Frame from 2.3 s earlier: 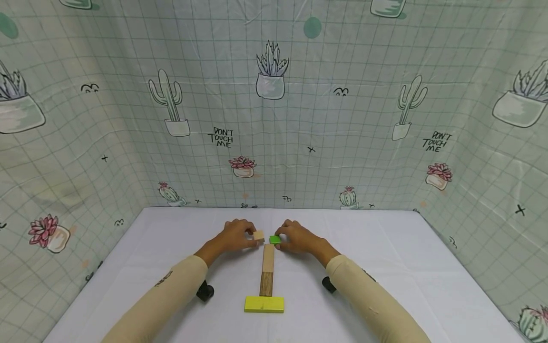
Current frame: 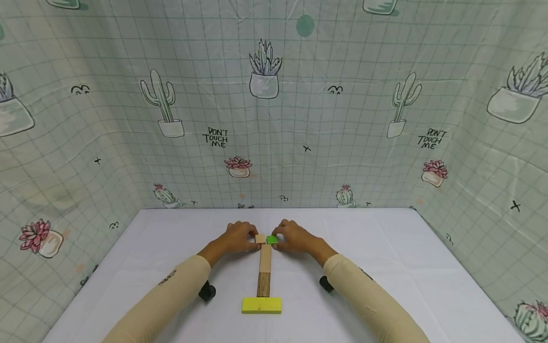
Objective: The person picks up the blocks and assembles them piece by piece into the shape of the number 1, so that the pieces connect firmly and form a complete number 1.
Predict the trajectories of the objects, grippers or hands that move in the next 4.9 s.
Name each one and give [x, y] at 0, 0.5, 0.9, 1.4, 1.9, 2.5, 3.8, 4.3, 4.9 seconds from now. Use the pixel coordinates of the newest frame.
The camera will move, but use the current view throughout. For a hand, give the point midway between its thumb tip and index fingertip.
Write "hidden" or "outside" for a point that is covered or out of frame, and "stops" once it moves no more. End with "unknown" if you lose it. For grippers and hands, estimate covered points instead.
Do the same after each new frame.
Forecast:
left hand: [262, 241] [262, 242] [262, 242] [262, 241] [263, 241] [263, 241] [256, 239] [245, 236] [231, 236]

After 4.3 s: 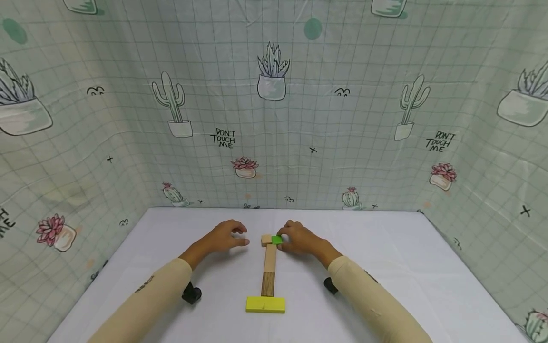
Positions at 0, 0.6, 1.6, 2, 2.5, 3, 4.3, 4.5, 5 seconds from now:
small light wooden cube: hidden [227, 238] [229, 240] [229, 239] [228, 239] [229, 239] [232, 238] [235, 238] [240, 234]
left hand: [251, 235] [237, 235] [232, 241] [230, 242] [230, 242] [229, 243] [233, 240] [235, 240] [240, 237]

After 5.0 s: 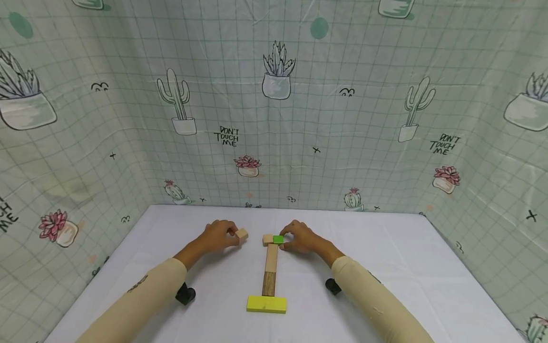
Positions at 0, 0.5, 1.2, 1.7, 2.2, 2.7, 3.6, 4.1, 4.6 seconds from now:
small light wooden cube: [241, 233] [247, 236] [252, 238] [255, 239] stops
left hand: [242, 236] [247, 238] [253, 240] [256, 242] stops

